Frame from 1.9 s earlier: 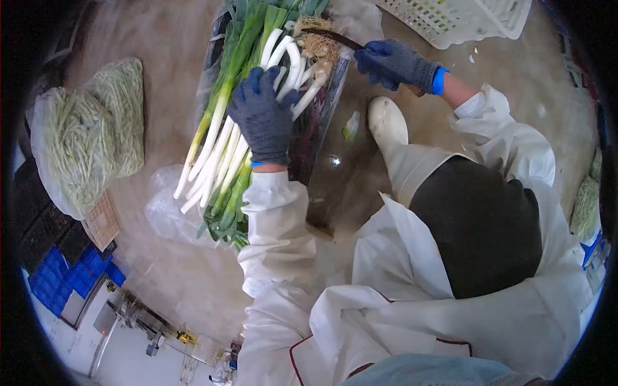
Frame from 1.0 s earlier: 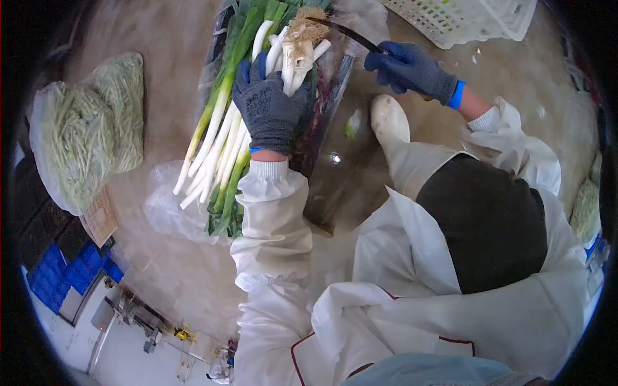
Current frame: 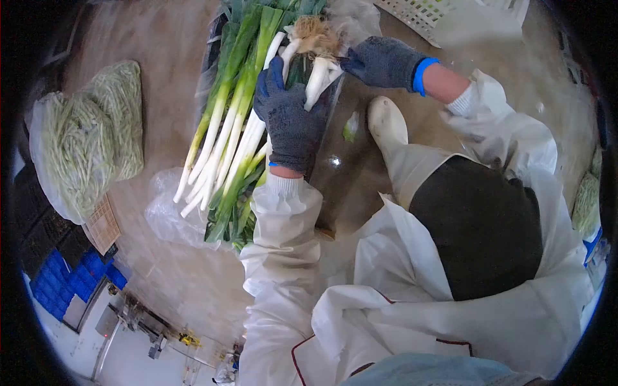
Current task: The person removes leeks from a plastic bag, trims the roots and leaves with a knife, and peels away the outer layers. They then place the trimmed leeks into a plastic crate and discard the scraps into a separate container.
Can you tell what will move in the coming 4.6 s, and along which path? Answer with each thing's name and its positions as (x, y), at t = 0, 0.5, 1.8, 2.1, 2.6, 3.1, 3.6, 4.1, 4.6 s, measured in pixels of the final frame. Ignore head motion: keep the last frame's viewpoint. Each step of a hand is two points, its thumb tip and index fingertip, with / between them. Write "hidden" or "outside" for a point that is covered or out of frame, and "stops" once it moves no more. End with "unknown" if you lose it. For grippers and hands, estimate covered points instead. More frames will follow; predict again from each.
curved knife with wooden handle: (346, 59) (357, 60) (324, 34) (332, 25) (331, 23) (331, 23) (325, 20) (369, 21) (412, 27)
bunch of leeks: (278, 140) (249, 134) (253, 140) (273, 159) (267, 165) (265, 161) (163, 257) (136, 187) (272, 126)
clump of tan leek roots: (316, 36) (310, 40) (314, 46) (313, 46) (315, 56) (315, 56) (315, 56) hidden hidden
left hand: (318, 93)/(299, 79) (280, 92)/(264, 78) (290, 100)/(268, 79) (310, 127)/(280, 99) (299, 134)/(266, 119) (295, 128)/(268, 122) (153, 253)/(143, 243) (97, 351)/(89, 347) (214, 201)/(217, 175)
right hand: (348, 67)/(358, 61) (356, 69)/(366, 81) (320, 43)/(311, 25) (331, 43)/(318, 25) (331, 43)/(321, 28) (329, 41)/(321, 28) (328, 37)/(324, 21) (379, 23)/(364, 14) (396, 33)/(390, 28)

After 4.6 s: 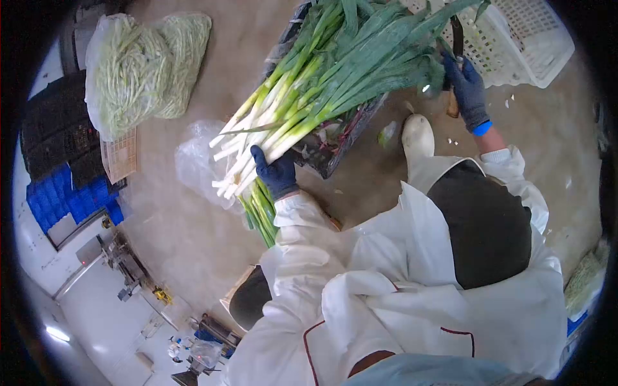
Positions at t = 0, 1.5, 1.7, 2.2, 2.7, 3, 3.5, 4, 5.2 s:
curved knife with wooden handle: (458, 60) hidden (401, 85) (377, 60) (376, 54) (373, 60) (398, 59) (402, 62) (387, 70)
bunch of leeks: (323, 106) (328, 107) (309, 106) (317, 103) (316, 99) (321, 93) (319, 95) stops
left hand: (253, 151)/(262, 132) (371, 106)/(363, 80) (339, 99)/(320, 72) (305, 69)/(284, 52) (301, 81)/(290, 63) (317, 102)/(309, 73) (293, 48)/(279, 28) (315, 89)/(304, 78) (309, 75)/(303, 52)
right hand: (444, 61)/(440, 56) (387, 94)/(384, 76) (396, 94)/(398, 83) (378, 72)/(376, 68) (378, 73)/(381, 67) (374, 74)/(377, 62) (395, 77)/(396, 69) (404, 73)/(394, 62) (391, 84)/(388, 67)

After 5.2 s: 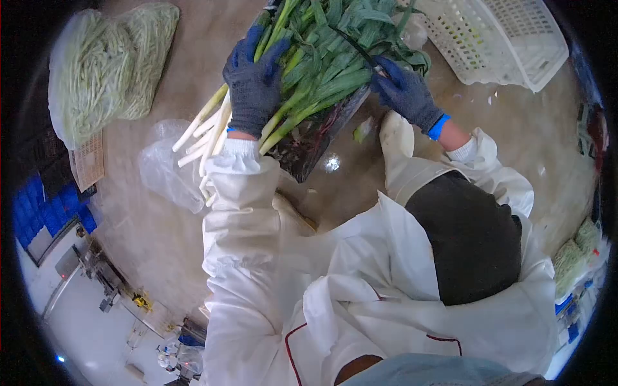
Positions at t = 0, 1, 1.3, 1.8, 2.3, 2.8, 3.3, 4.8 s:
curved knife with wooden handle: (373, 64) (361, 70) (374, 66) (376, 72) (377, 73) (366, 76) (381, 67) (364, 33)
left hand: (284, 68)/(279, 42) (293, 63)/(277, 44) (293, 64)/(281, 43) (324, 90)/(314, 76) (312, 77)/(305, 68) (314, 69)/(317, 65) (298, 28)/(285, 18) (336, 64)/(300, 38)
right hand: (377, 79)/(373, 61) (365, 84)/(361, 60) (377, 80)/(374, 58) (376, 85)/(373, 62) (380, 85)/(374, 59) (368, 89)/(361, 59) (381, 81)/(380, 65) (363, 44)/(355, 26)

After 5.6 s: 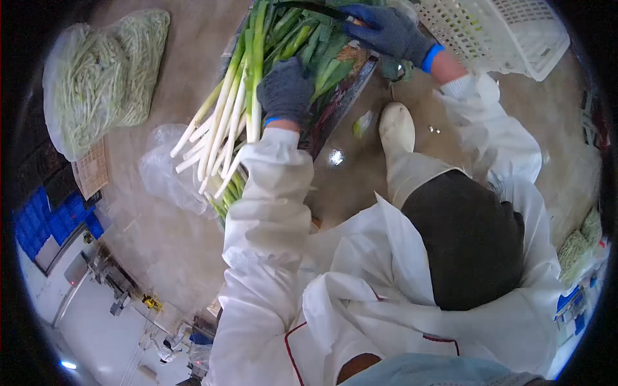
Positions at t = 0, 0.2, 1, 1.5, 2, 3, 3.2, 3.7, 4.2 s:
curved knife with wooden handle: (348, 17) (363, 51) (362, 24) (361, 9) (447, 43) (381, 21) (414, 73) (430, 85) (450, 101)
bunch of leeks: (266, 82) (271, 86) (272, 63) (266, 44) (277, 58) (264, 80) stops
dark green leek leaf scrap: hidden hidden hidden hidden outside outside (415, 53) (420, 67) (426, 87)
pale green leek scrap: (362, 124) (362, 124) (362, 124) (362, 124) (362, 124) (362, 124) (362, 124) (368, 129) (375, 134)
left hand: (306, 71)/(293, 66) (301, 71)/(285, 67) (314, 92)/(302, 58) outside (343, 35)/(333, 17) (328, 109)/(333, 82) (377, 145)/(381, 131) (370, 136)/(369, 122) (364, 147)/(366, 143)
right hand: (346, 30)/(339, 11) (361, 63)/(358, 42) (391, 50)/(400, 18) (345, 10)/outside (437, 47)/(436, 34) (388, 28)/(384, 17) (421, 78)/(420, 71) (386, 40)/(385, 28) (432, 100)/(431, 93)

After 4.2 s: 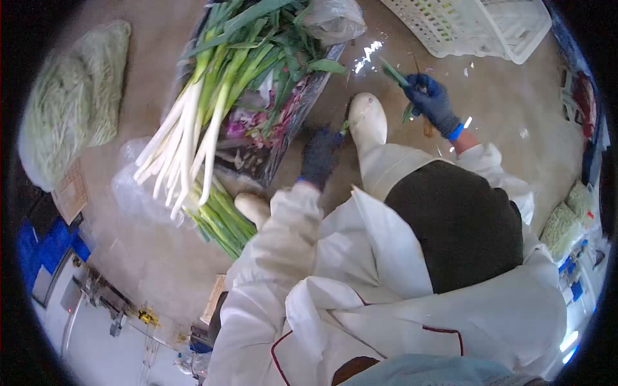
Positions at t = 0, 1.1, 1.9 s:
curved knife with wooden handle: (422, 89) (319, 60) hidden
bunch of leeks: (222, 92) (222, 92) (190, 100)
left hand: (334, 143)/(336, 139) (282, 288)/(264, 271) (162, 340)/(157, 315)
right hand: (403, 89)/(402, 82) (251, 74)/(228, 54) (189, 149)/(154, 150)

